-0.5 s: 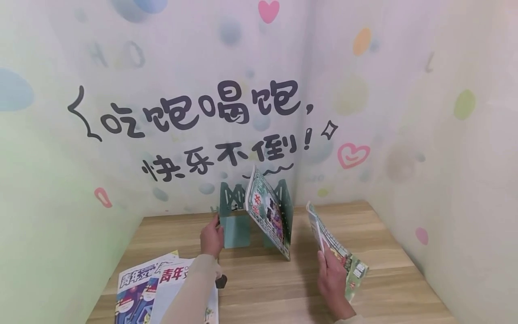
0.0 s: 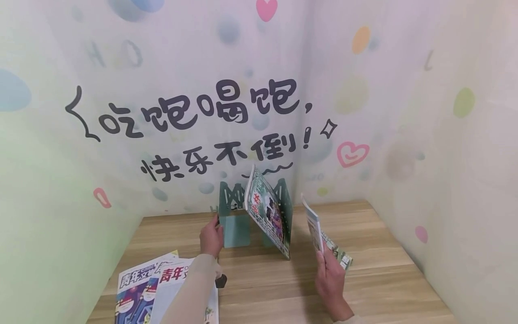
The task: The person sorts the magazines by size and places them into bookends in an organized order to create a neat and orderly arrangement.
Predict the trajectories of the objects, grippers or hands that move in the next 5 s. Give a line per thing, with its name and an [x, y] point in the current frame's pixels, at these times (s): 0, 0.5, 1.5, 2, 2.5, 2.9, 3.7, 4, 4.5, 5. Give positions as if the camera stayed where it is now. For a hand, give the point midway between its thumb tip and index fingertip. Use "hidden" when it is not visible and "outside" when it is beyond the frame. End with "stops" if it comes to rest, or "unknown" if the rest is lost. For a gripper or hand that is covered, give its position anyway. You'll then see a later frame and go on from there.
green illustrated magazine: [324, 241] [312, 234] [295, 229] [292, 232] [280, 241] [281, 235] [281, 233] [281, 232] [282, 228] [282, 225]
right hand: [319, 245] [315, 246] [300, 253] [297, 255] [289, 256] [290, 250] [292, 247] [292, 246] [294, 242] [291, 237]

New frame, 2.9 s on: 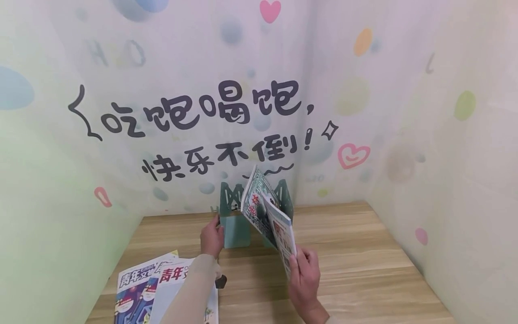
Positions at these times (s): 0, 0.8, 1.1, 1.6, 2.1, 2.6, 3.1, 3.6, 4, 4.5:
green illustrated magazine: [282, 236] [281, 234] [282, 233] [283, 229] [283, 226] [282, 225] [289, 227] [288, 222] [285, 220] [282, 212]
right hand: [291, 251] [292, 248] [292, 247] [294, 243] [292, 238] [290, 237] [294, 235] [295, 231] [293, 229] [290, 228]

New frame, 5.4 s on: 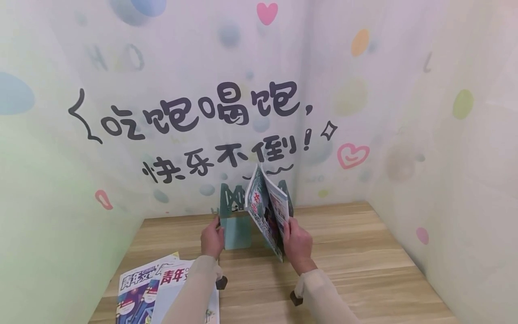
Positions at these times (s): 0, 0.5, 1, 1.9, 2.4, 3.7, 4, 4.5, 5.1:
right hand: [285, 221] [280, 222] [272, 226] [270, 228] [275, 225] [283, 207] [283, 206] [287, 205] [288, 204]

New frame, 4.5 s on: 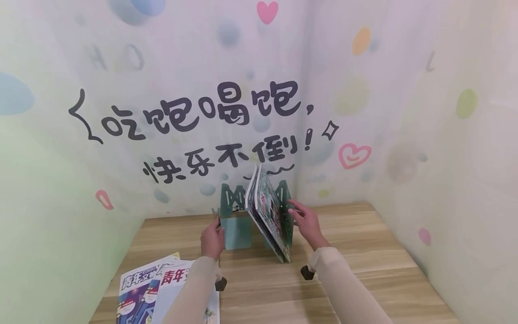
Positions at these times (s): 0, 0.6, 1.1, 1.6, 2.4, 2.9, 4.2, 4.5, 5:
left hand: [221, 220] [222, 220] [222, 220] [222, 220] [227, 221] [226, 226] [222, 247] [220, 252] [213, 258]

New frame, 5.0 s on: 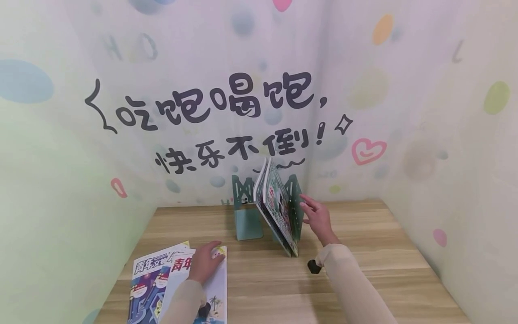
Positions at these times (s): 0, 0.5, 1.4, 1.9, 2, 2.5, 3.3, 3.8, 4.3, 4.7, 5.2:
left hand: [221, 248] [215, 250] [209, 256] [205, 259] [206, 259] [202, 261] [201, 260] [202, 261] [202, 261] [201, 260] [196, 260]

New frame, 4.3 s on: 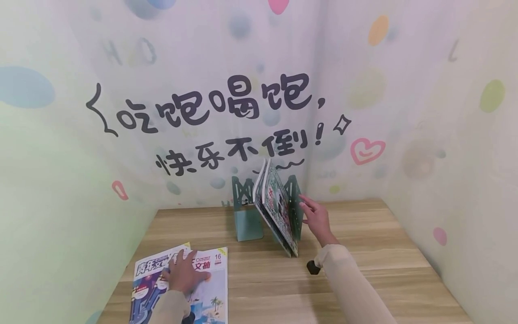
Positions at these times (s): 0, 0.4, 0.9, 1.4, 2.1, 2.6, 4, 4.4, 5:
white magazine with red title: [195, 291] [196, 291] [195, 291] [198, 291] [201, 292] [202, 293] [214, 287] [220, 284] [225, 279]
left hand: [202, 262] [201, 261] [197, 261] [187, 263] [186, 265] [186, 269] [200, 258] [205, 254] [209, 250]

